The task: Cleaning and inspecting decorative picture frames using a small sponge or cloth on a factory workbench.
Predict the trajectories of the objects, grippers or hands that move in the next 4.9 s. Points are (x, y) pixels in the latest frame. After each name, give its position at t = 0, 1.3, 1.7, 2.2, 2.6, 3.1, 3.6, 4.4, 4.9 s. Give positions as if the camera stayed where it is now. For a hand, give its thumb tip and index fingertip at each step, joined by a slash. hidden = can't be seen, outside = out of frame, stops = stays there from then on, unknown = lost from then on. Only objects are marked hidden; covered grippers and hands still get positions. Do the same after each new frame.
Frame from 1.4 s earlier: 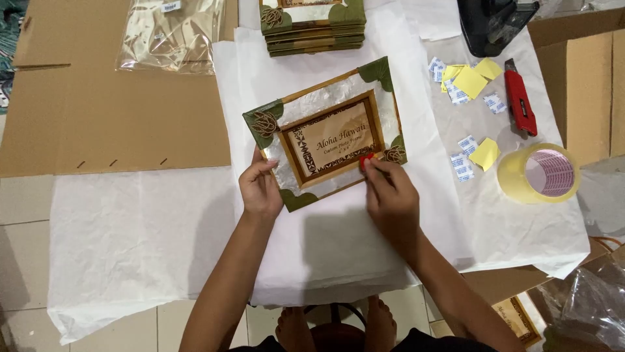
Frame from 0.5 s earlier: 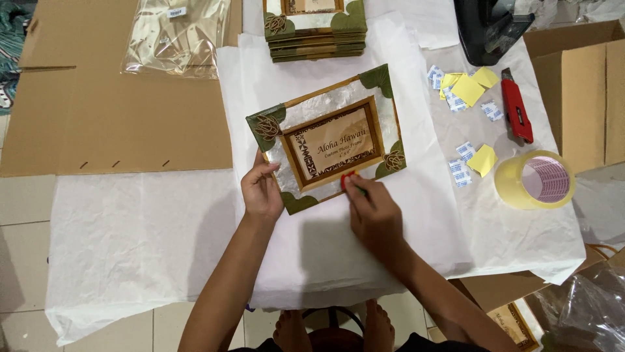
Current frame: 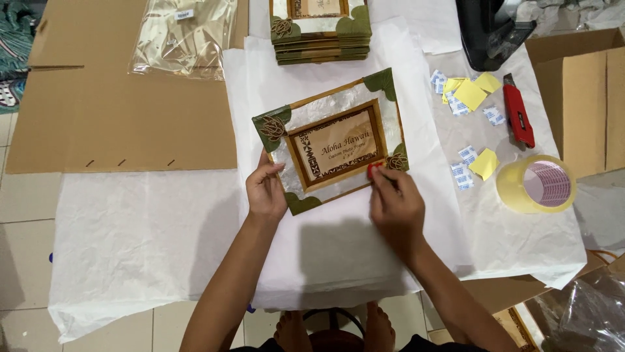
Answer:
small red multicolored cloth: (375, 171) (318, 191) (303, 197) (298, 200) (279, 176) (281, 193) (275, 176) (275, 176) (267, 149)
left hand: (276, 169)/(267, 141) (280, 163)/(264, 135) (282, 165)/(268, 133) (280, 167)/(268, 136) (283, 165)/(271, 133) (269, 150)/(268, 134) (264, 151)/(263, 138) (268, 148)/(265, 136) (262, 149)/(265, 133)
right hand: (377, 179)/(373, 172) (322, 203)/(312, 193) (306, 208)/(300, 199) (300, 213)/(291, 204) (291, 186)/(277, 176) (287, 204)/(277, 195) (282, 191)/(270, 180) (280, 188)/(275, 182) (271, 165)/(268, 162)

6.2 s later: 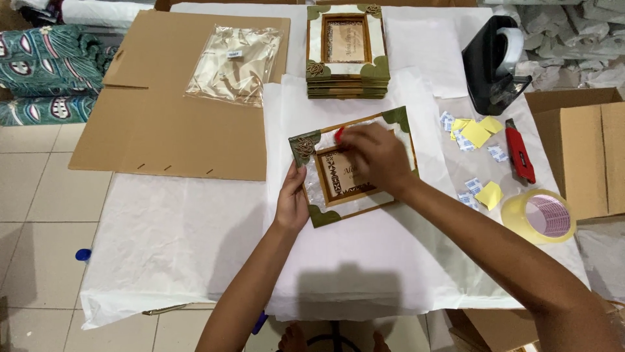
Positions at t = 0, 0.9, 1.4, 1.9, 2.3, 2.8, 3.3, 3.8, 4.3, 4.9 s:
white picture frame with green corners: (356, 166) (357, 168) (357, 167) (357, 168) (363, 174) (378, 180) (378, 184) (382, 186) (384, 186) (378, 181)
small red multicolored cloth: (341, 136) (388, 107) (381, 112) (374, 118) (358, 144) (333, 185) (372, 168) (366, 170) (359, 173) (398, 151)
left hand: (310, 163)/(301, 146) (305, 168)/(298, 151) (305, 168)/(298, 151) (300, 176)/(302, 148) (320, 178)/(320, 156) (326, 208)/(337, 192) (331, 209)/(343, 185) (335, 213)/(345, 193) (348, 209)/(358, 191) (346, 204)/(357, 181)
right hand: (349, 147)/(340, 138) (396, 115)/(387, 102) (374, 122)/(364, 117) (375, 116)/(365, 110) (351, 156)/(334, 142) (350, 195)/(330, 178) (390, 177)/(370, 157) (368, 196)/(348, 183) (358, 202)/(340, 191) (405, 172)/(389, 158)

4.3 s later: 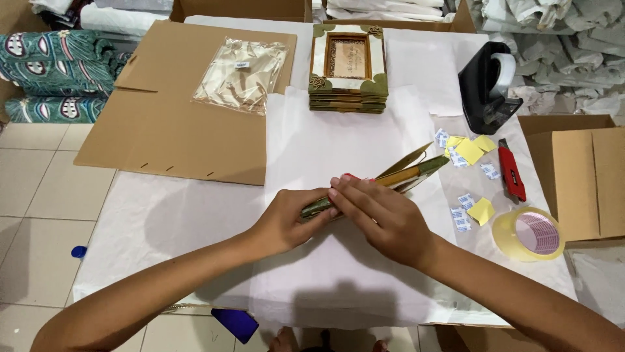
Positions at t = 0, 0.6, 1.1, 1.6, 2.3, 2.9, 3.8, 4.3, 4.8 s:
white picture frame with green corners: (372, 193) (366, 188) (355, 183) (345, 182) stops
small red multicolored cloth: (349, 179) (387, 160) (387, 141) (356, 145) (332, 161) (367, 193) (335, 207) (326, 180) (318, 204)
left hand: (337, 213)/(347, 196) (335, 208)/(347, 187) (322, 219)/(333, 204) (315, 209)/(319, 190) (314, 203)/(318, 188) (314, 205)/(318, 189) (316, 203)/(318, 186) stops
right hand: (346, 206)/(329, 195) (393, 181)/(378, 167) (381, 164)/(368, 151) (357, 167)/(345, 153) (335, 183)/(324, 171) (381, 208)/(367, 191) (341, 217)/(328, 206) (338, 180)/(323, 167) (332, 222)/(320, 211)

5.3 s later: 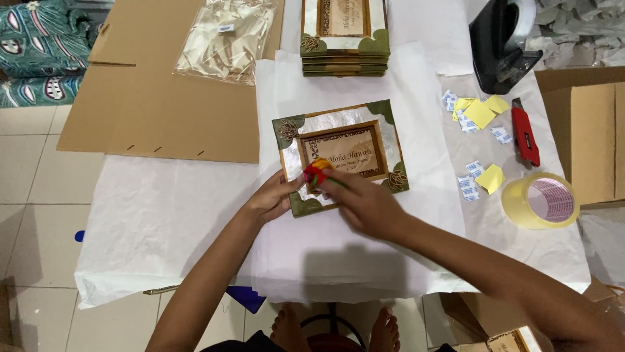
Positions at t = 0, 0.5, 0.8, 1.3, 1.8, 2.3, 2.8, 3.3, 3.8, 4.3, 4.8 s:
small red multicolored cloth: (316, 174) (305, 183) (288, 165) (292, 168) (285, 137) (290, 166) (287, 145) (311, 184) (292, 188) (309, 188) (312, 194)
left hand: (307, 172)/(316, 166) (294, 158)/(314, 164) (298, 163)/(311, 163) (281, 150)/(312, 157) (289, 150)/(311, 153) (279, 147)/(314, 156) (280, 145)/(313, 153) (282, 146)/(307, 149) (284, 146)/(315, 161) (290, 148)/(316, 160) (301, 170)/(276, 158)
right hand: (338, 198)/(320, 182) (319, 225)/(302, 201) (305, 206)/(289, 183) (301, 208)/(288, 183) (293, 176)/(284, 153) (301, 209)/(288, 183) (292, 180)/(281, 160) (327, 217)/(309, 198) (310, 221)/(291, 202) (327, 223)/(307, 207) (361, 156)/(346, 151)

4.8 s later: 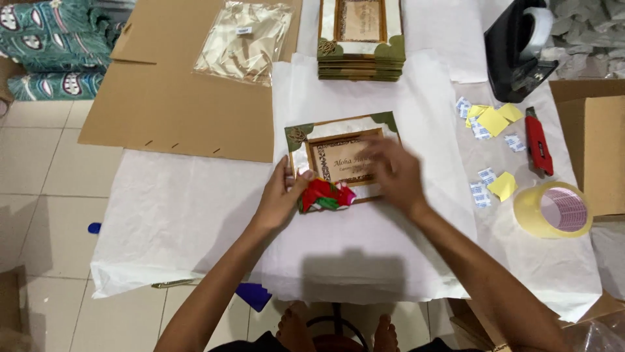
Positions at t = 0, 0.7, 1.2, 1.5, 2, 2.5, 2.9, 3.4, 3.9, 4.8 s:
small red multicolored cloth: (325, 196) (315, 186) (309, 187) (308, 185) (316, 188) (314, 186) (313, 178) (301, 193) (317, 178) (306, 157)
left hand: (316, 171)/(290, 159) (308, 189)/(312, 177) (304, 192)/(313, 188) (297, 186)/(306, 186) (311, 187)/(316, 172) (324, 202)/(316, 189) (305, 190)/(312, 183) (290, 193)/(294, 196) (309, 188)/(314, 184) (299, 162)/(305, 157)
right hand: (375, 159)/(361, 154) (389, 159)/(391, 138) (392, 168)/(398, 143) stops

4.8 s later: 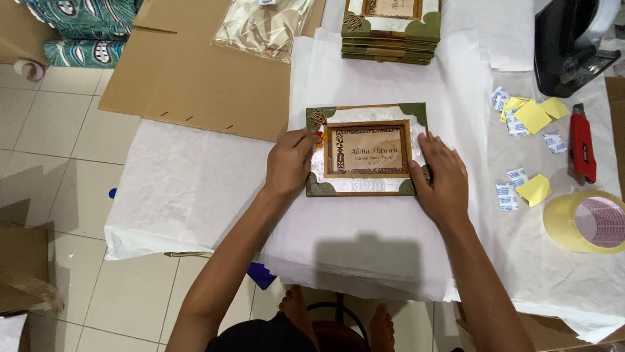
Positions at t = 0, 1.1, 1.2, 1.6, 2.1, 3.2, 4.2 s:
small red multicolored cloth: (318, 140) (322, 146) (322, 151) (327, 170) (324, 148) (322, 154) (334, 193)
left hand: (310, 145)/(317, 140) (311, 150)/(322, 147) (313, 156)/(323, 153) (313, 173)/(325, 172) (312, 154)/(325, 150) (313, 160)/(324, 157) (319, 195)/(332, 198)

